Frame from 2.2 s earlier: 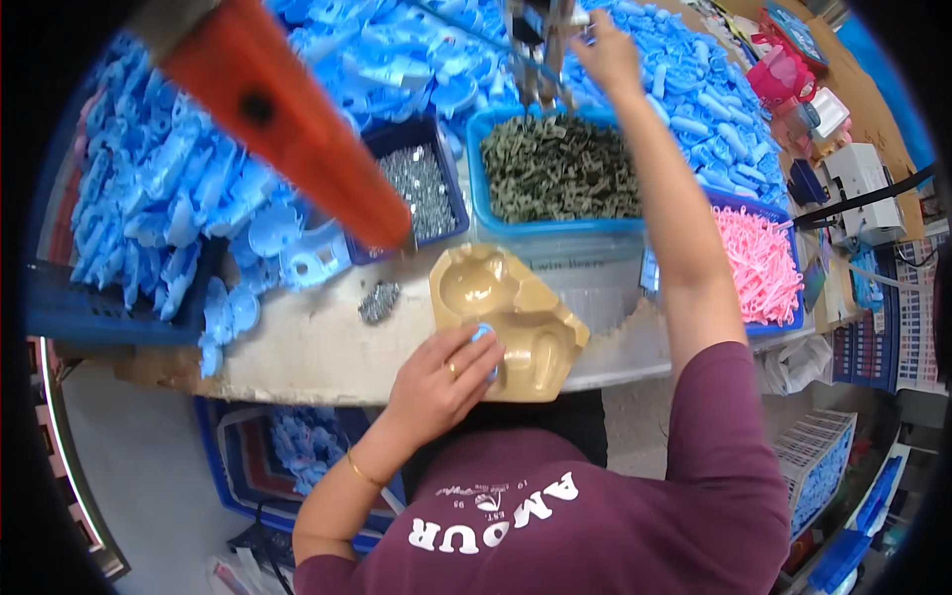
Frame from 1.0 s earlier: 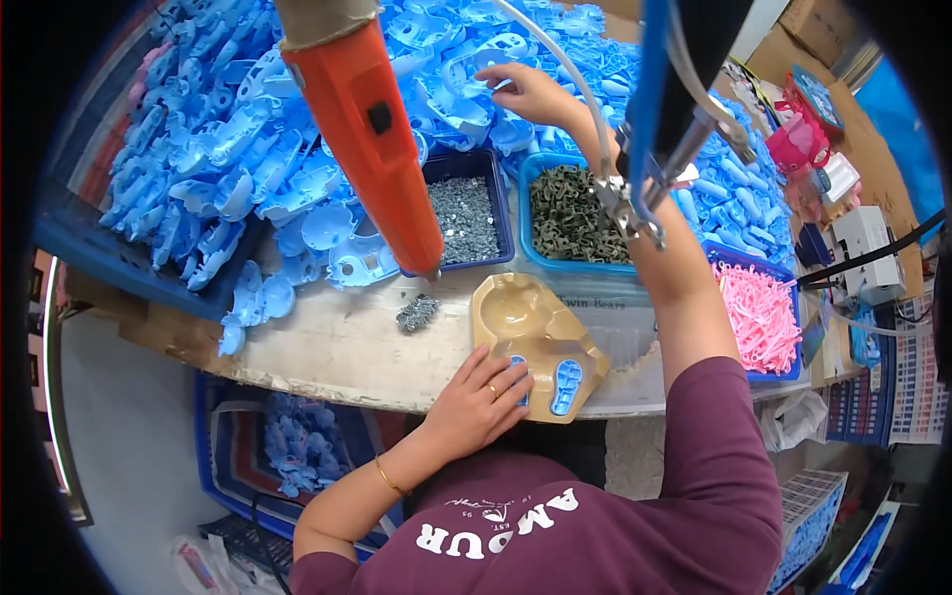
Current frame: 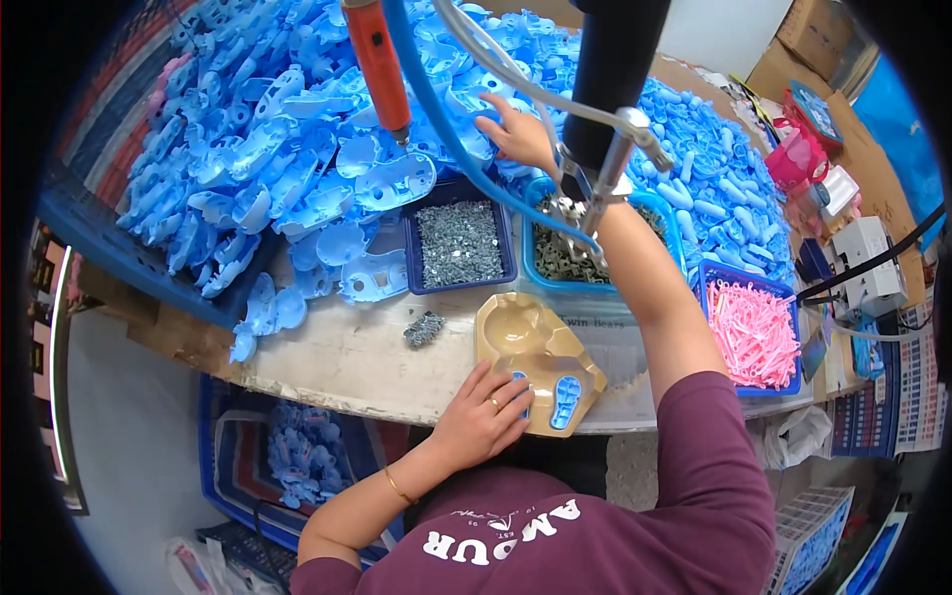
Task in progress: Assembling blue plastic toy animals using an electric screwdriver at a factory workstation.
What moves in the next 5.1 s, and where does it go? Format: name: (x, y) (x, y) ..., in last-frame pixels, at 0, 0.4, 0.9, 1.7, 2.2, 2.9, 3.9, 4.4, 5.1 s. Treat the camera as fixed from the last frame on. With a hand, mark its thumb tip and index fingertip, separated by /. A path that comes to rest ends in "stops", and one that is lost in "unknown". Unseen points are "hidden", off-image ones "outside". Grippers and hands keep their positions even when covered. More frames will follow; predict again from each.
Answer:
blue plastic toy leg: (521, 390) (517, 393) (516, 390) (518, 412) stops
blue animal body shell: hidden hidden (596, 358) (532, 368) stops
small olive green plastic clip: hidden hidden hidden hidden hidden (635, 255) (542, 335) (546, 348) (538, 358)
pink plastic lever with ring end: hidden hidden hidden hidden hidden hidden (728, 311) (573, 356) (546, 369)
left hand: (524, 422)/(531, 395) (524, 425)/(530, 399) (512, 428)/(525, 416) (510, 433)/(529, 420) (532, 405)/(538, 372) (551, 374)/(556, 347) (533, 322)/(539, 322) (536, 333)/(542, 340) (534, 347)/(539, 354)
right hand: (482, 123)/(486, 104) (588, 116)/(584, 114) (637, 366)/(620, 353) (576, 403)/(566, 359) (631, 284)/(623, 266) (629, 259)/(636, 239) (723, 305)/(728, 306) (598, 359)/(589, 340) (560, 375)/(555, 357)

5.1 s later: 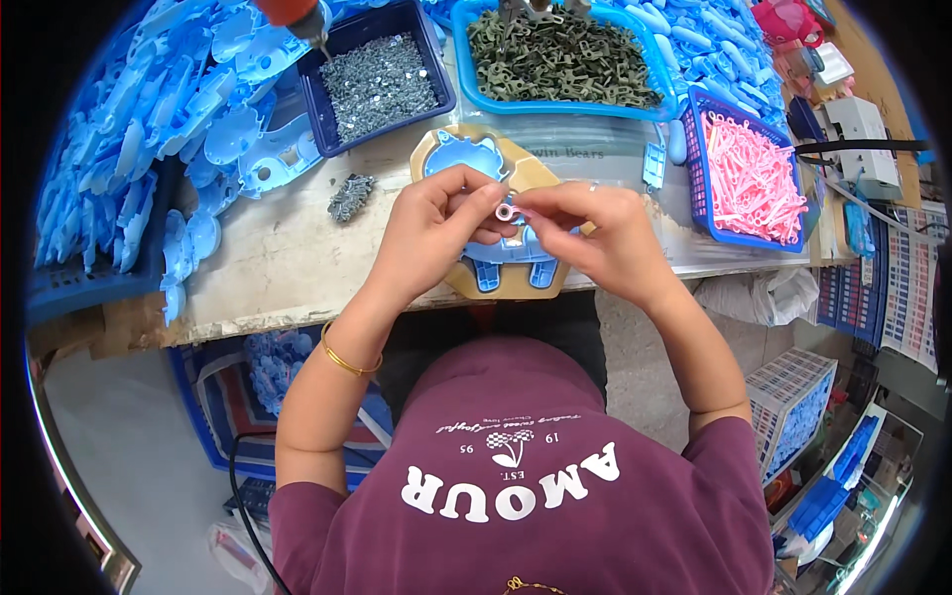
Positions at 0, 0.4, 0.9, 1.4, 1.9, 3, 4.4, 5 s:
orange electric screwdriver: (292, 9) (292, 9) (292, 9) (292, 9) (292, 9) outside (647, 103) (347, 17)
small olive green plastic clip: (503, 201) hidden hidden hidden (509, 237) stops
pink plastic lever with ring end: (515, 213) (491, 234) (485, 229) (512, 223) (510, 232) stops
left hand: (495, 187)/(502, 196) (436, 171)/(444, 164) (478, 264)/(477, 238) (480, 263)/(482, 237) (425, 220)/(432, 189) (440, 151)/(422, 138) (532, 257)/(524, 230) (476, 257)/(473, 242)
right hand: (535, 220)/(525, 197) (501, 238)/(504, 225) (499, 232)/(501, 222) (545, 231)/(549, 222) (372, 109)/(377, 24) (341, 30)/outside (556, 142)/(561, 117) unknown

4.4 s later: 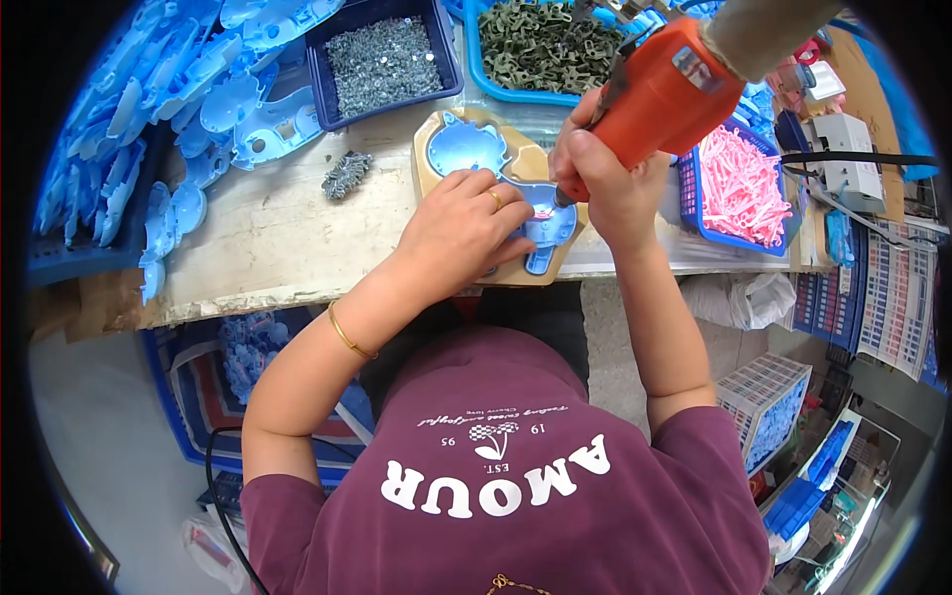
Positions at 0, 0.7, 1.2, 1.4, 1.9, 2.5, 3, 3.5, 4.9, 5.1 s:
orange electric screwdriver: (654, 101) outside stops
black and silver pneumatic screwdriver: hidden outside (648, 13) (631, 73) (644, 79) (631, 83) (582, 113) hidden outside outside
blue plastic toy leg: hidden hidden hidden hidden hidden hidden hidden hidden (668, 56) (605, 144)
left hand: (526, 245)/(520, 217) (473, 241)/(471, 225) (468, 261)/(486, 230) (476, 261)/(490, 232) (477, 256)/(483, 229) (474, 206)/(468, 200) (470, 192)/(473, 187) (349, 179)/(337, 181) (462, 236)/(483, 189) (578, 221)/(613, 176)

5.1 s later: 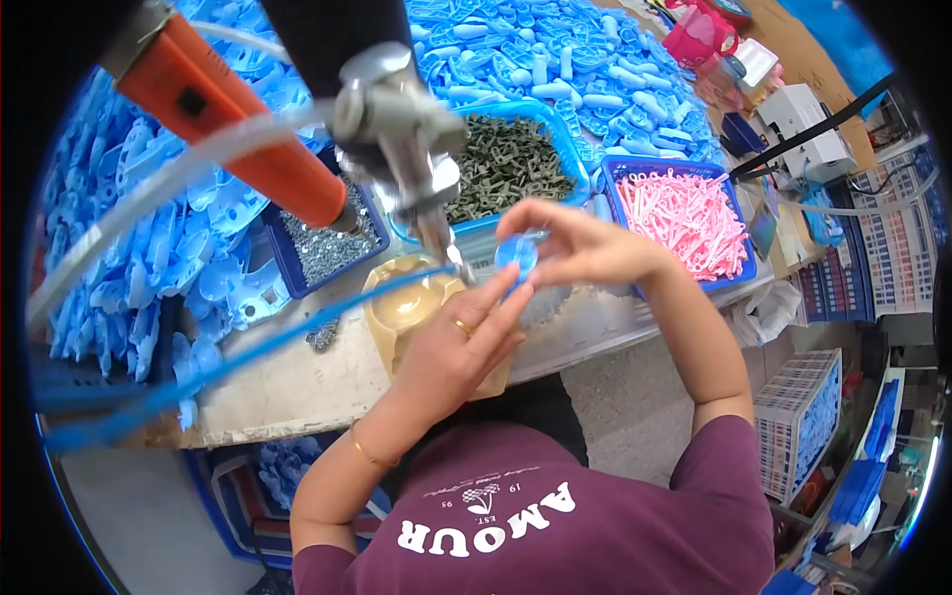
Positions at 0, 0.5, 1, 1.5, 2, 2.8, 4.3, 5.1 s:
blue plastic toy leg: (516, 260) (446, 329) (471, 355) (487, 372) stops
blue plastic toy leg: hidden hidden hidden (454, 349) (435, 367) hidden hidden (441, 382)
blue animal body shell: (184, 372) (184, 372) (184, 372) (184, 372) (181, 378) (426, 354) (457, 321) (447, 322)
small olive green plastic clip: hidden hidden hidden hidden hidden hidden (506, 172) (467, 333)
left hand: (509, 337)/(522, 294) (456, 370)/(457, 341) (476, 391)/(480, 368) (478, 418)/(485, 402) (215, 383)/(199, 369) (397, 398)/(411, 390) (477, 360)/(468, 310) (460, 332)/(466, 317)
right hand: (533, 276)/(500, 227) (504, 71)/(495, 58) (490, 53)/(496, 49) (468, 338)/(451, 320) (434, 349)/(417, 342) (485, 348)/(413, 312) (500, 177)/(505, 173) (683, 203)/(692, 197)

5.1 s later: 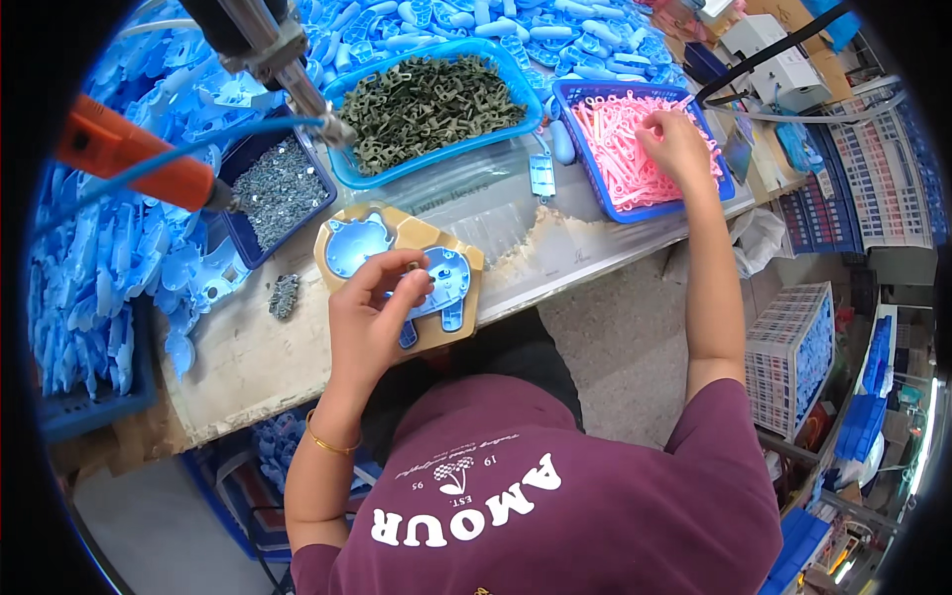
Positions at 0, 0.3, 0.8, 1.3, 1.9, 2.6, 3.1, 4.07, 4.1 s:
orange electric screwdriver: (137, 156) (137, 156) (137, 156) (137, 156) (137, 156) (137, 156) (137, 156) (218, 159) (220, 157)
small olive green plastic clip: (424, 277) (408, 274) (389, 261) (390, 275) hidden hidden hidden (393, 305) (393, 305)
pink plastic lever with ring end: hidden (655, 85) (426, 262) (432, 272) (412, 287) (429, 278) (428, 276) (445, 271) (445, 271)
left hand: (416, 276)/(421, 261) (396, 263)/(404, 253) (389, 252)/(401, 250) (388, 263)/(402, 262) (353, 295)/(351, 281) (401, 325)/(394, 297) (398, 323)/(392, 294) (300, 196)/(298, 190) (298, 196)/(297, 190)
right hand: (644, 126)/(654, 121) (638, 91)/(637, 87) (422, 273)/(406, 247) (427, 282)/(418, 271) (404, 294)/(408, 283) (445, 283)/(447, 273) (418, 279)/(416, 255) (157, 175)/(176, 120) (161, 173)/(179, 120)

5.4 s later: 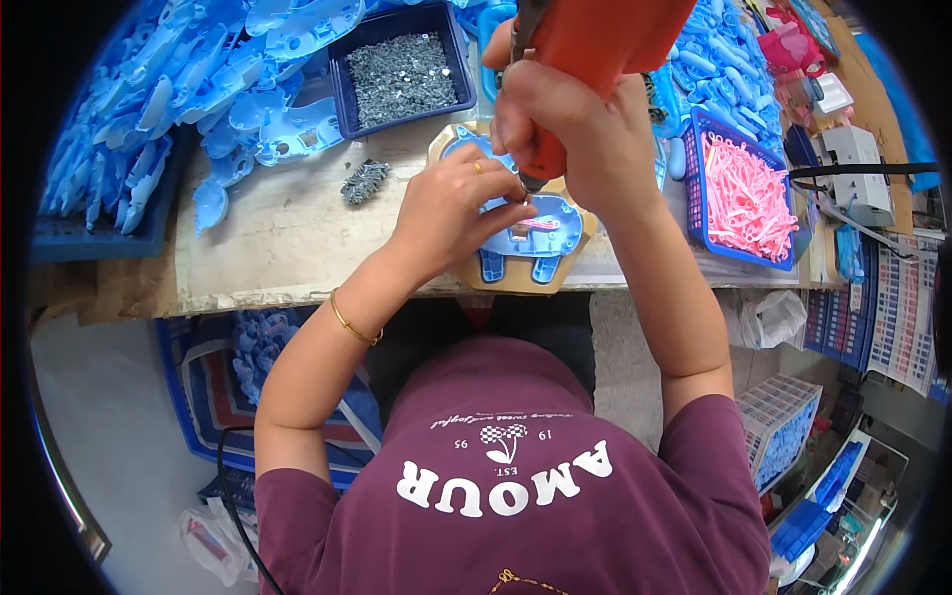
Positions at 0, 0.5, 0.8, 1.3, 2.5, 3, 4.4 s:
orange electric screwdriver: (595, 52) (656, 94) (647, 106) (628, 90) hidden (443, 11) (443, 11)
black and silver pneumatic screwdriver: (654, 86) hidden hidden hidden (605, 66) (583, 97) outside
left hand: (529, 214)/(511, 202) (537, 248)/(536, 219) (535, 253)/(534, 227) (535, 252)/(531, 225) (490, 267)/(494, 241) (490, 264)/(493, 242) (473, 258)/(492, 228)
right hand: (486, 85)/(474, 73) (573, 132)/(553, 102) (567, 136)/(557, 119) (555, 127)/(549, 113) unknown

